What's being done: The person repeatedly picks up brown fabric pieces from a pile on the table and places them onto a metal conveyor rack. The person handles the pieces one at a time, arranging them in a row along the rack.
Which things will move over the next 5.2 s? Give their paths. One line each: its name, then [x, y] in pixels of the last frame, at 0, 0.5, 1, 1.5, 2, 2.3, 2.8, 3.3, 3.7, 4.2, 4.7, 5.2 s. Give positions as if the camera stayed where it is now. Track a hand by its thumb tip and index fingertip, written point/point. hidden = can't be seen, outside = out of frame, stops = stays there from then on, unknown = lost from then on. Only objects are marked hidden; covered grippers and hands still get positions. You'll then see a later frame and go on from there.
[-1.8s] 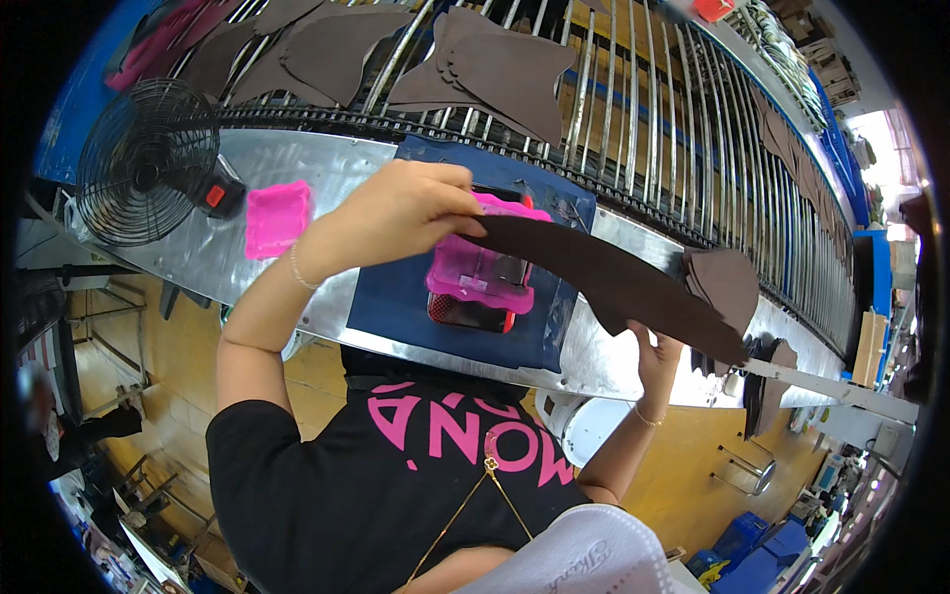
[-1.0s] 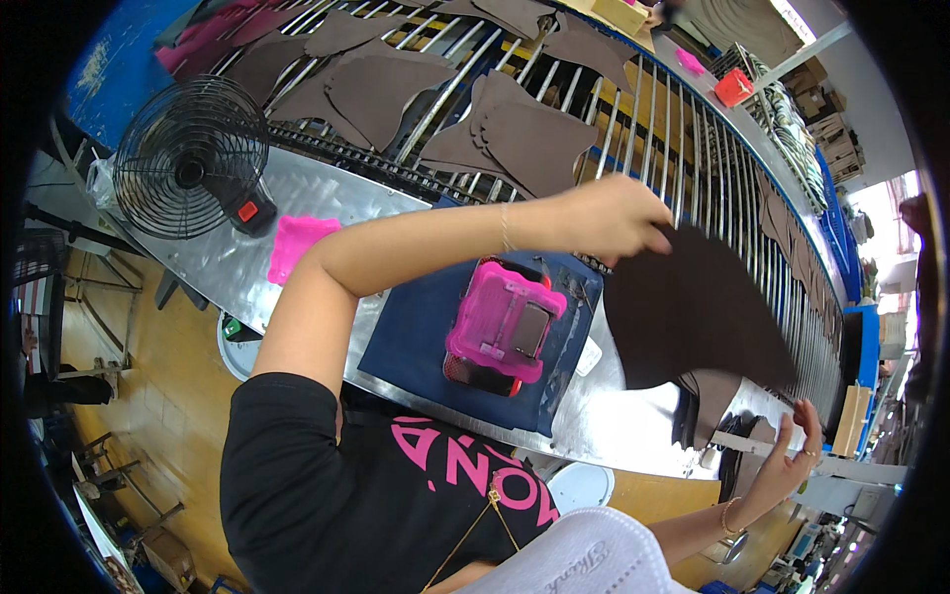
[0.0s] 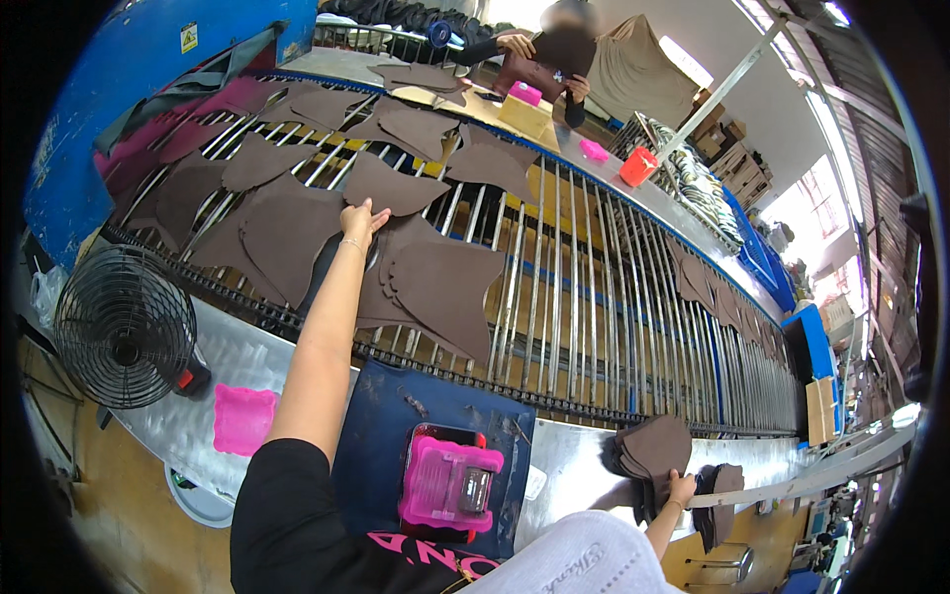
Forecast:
brown fabric piece: [392, 186] [380, 202] stops
brown fabric piece: [658, 447] [658, 447] [668, 455] [694, 461] [592, 339] [494, 321] [434, 413] [581, 525] [648, 421] [549, 339] [528, 330] [528, 330]
left hand: [369, 200]/[361, 205] [368, 269]/[357, 242] [331, 328]/[321, 297] [345, 338]/[336, 296] [444, 374]/[449, 356] [333, 355]/[343, 347] [283, 406]/[284, 400] [457, 481]/[462, 474] [495, 422]/[513, 397] [272, 371]/[265, 326] [301, 358]/[291, 316] [314, 378]/[297, 331]
right hand: [671, 473]/[682, 481] [662, 463]/[675, 474] [661, 468]/[680, 469] [694, 483]/[699, 477] [625, 445]/[635, 434] [532, 459]/[550, 453] [507, 489]/[497, 468] [602, 521]/[596, 511] [686, 471]/[688, 456] [593, 368]/[597, 360] [656, 480]/[672, 485] [655, 485]/[668, 489]

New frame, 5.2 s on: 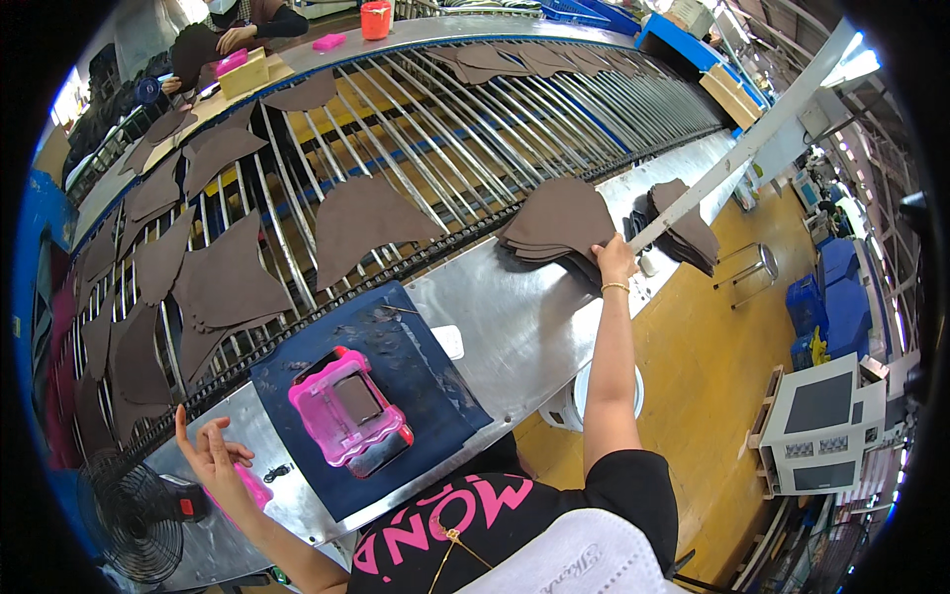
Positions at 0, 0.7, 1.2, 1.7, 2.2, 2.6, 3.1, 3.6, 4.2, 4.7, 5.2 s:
brown fabric piece: [564, 217] [412, 175] [243, 300] [290, 375] [501, 319] [469, 260] [314, 207] [300, 243] stops
brown fabric piece: hidden [572, 218] [572, 218] [572, 218] [572, 218] [572, 218] [572, 218] [572, 218] [563, 217] [463, 167] [244, 307]
left hand: [206, 426]/[180, 407] [241, 395]/[215, 365] [169, 442]/[165, 432] [223, 455]/[222, 450] [369, 395]/[363, 392] [342, 325]/[329, 302] [185, 437]/[154, 419] [188, 446]/[163, 429] [200, 406]/[180, 384] [217, 394]/[202, 369] [174, 433]/[176, 423]
right hand: [597, 248]/[614, 243] [514, 239]/[506, 230] [361, 377]/[394, 357] [401, 372]/[383, 375] [562, 344]/[561, 333] [585, 220]/[592, 226] [353, 226]/[361, 204] [418, 214]/[430, 209] [601, 242]/[619, 230] [521, 205]/[527, 195] [350, 379]/[334, 349]

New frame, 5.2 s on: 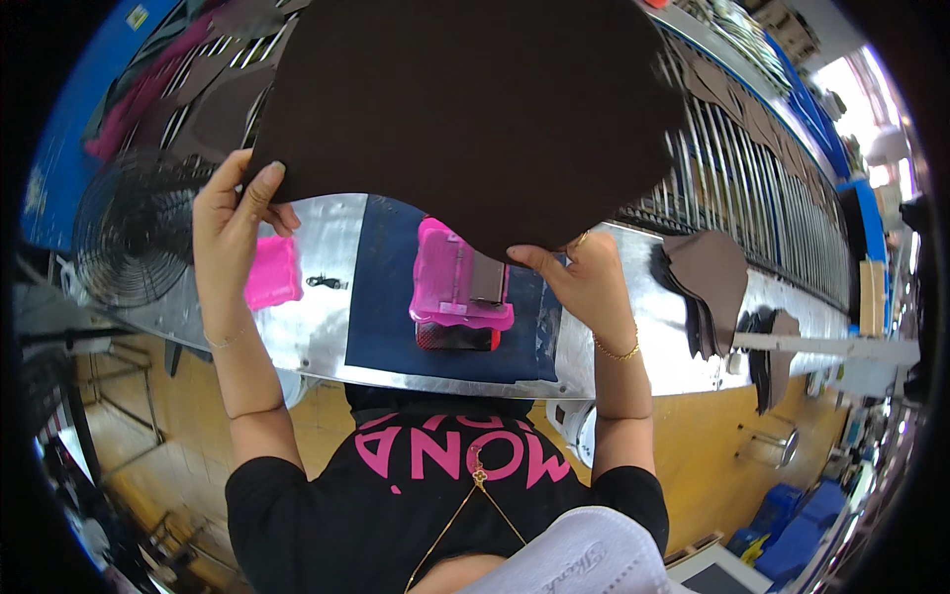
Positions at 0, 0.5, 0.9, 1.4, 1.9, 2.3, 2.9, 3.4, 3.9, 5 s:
brown fabric piece: [468, 111] [464, 216] [645, 285] [677, 227] [526, 95] [532, 102] hidden hidden [478, 134] [478, 134]
brown fabric piece: [708, 272] [708, 272] [708, 272] [708, 272] [708, 272] [727, 272] [599, 108] [461, 158] [620, 308] [487, 66]
left hand: [278, 168]/[285, 162] [312, 223]/[316, 216] [474, 269]/[485, 256] [665, 156]/[632, 149] [493, 101]/[489, 85] [496, 97]/[466, 85] [432, 124]/[435, 97] [280, 210]/[282, 194] [492, 273]/[496, 260] [463, 99]/[437, 87]
right hand: [513, 252]/[519, 215] [539, 281]/[536, 264] [648, 340]/[656, 327] [729, 310]/[732, 301] [722, 321]/[731, 325] [734, 323]/[743, 324] [638, 235]/[639, 221] [521, 275]/[522, 263] [653, 339]/[657, 340] unknown

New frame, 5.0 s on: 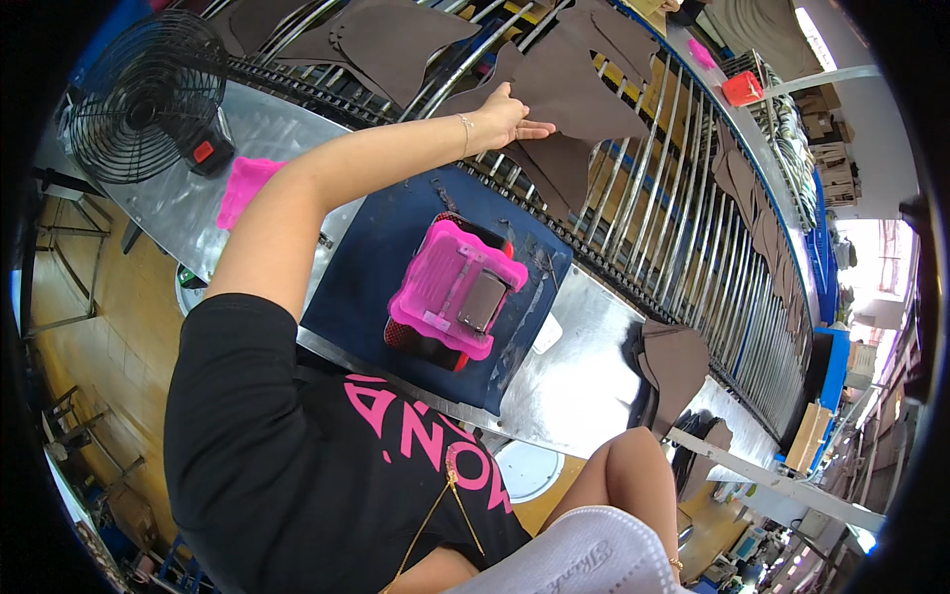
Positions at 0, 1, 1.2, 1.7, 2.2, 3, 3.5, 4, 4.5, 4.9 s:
brown fabric piece: [568, 92] [528, 82] stops
left hand: [525, 110]/[504, 85] [526, 120]/[527, 131] [518, 116]/[518, 125] [452, 155]/[458, 159] [430, 163]/[443, 171] stops

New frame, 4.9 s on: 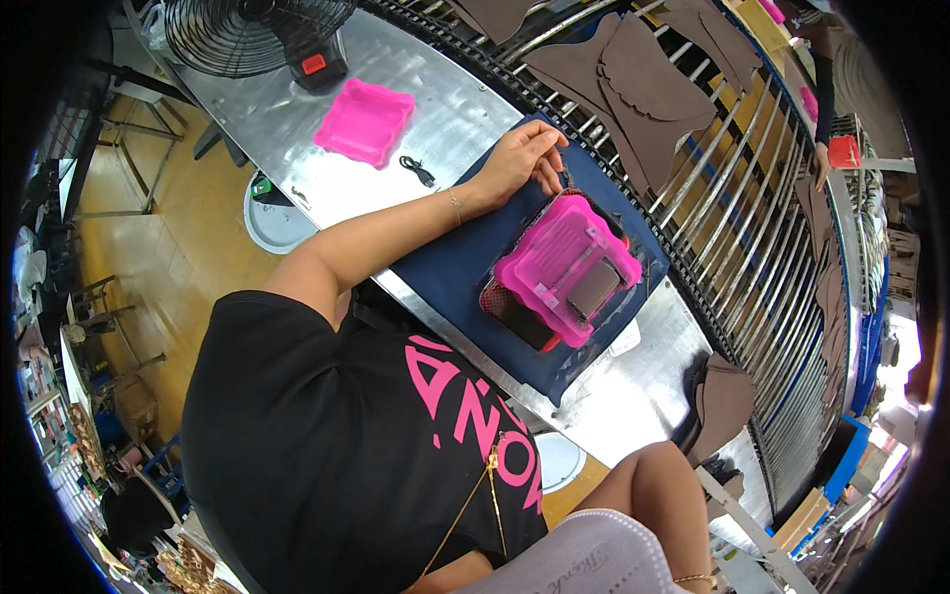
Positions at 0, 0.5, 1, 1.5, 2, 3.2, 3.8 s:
brown fabric piece: [727, 398] [727, 398] [734, 415] [732, 411] [825, 399] [649, 316] [729, 418]
left hand: [552, 133]/[565, 146] [554, 138]/[564, 148] [532, 125]/[541, 132] [526, 120]/[536, 127] [574, 96]/[583, 77] [537, 202]/[539, 193] [730, 364]/[810, 300]

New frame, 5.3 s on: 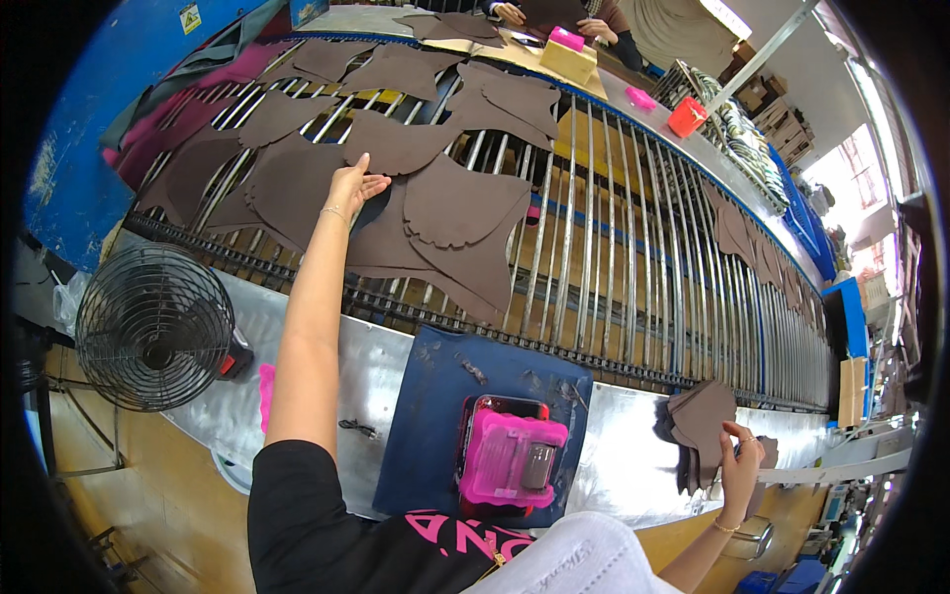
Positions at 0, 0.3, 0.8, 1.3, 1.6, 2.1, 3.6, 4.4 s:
brown fabric piece: [704, 416] [704, 416] [703, 415] [739, 421] [749, 385] [507, 308] [634, 284] [606, 309]
left hand: [367, 155]/[367, 165] [359, 157]/[353, 158] [372, 252]/[377, 246] [433, 295]/[435, 276] [545, 364]/[550, 322] [328, 378]/[329, 348] [429, 392]/[428, 363] [400, 360]/[399, 336]
right hand: [725, 437]/[729, 429] [723, 450]/[726, 442] [703, 451]/[712, 451] [738, 444]/[739, 444] [736, 446]/[736, 423] [556, 441]/[561, 426] [669, 339]/[671, 329] [706, 449]/[715, 454]

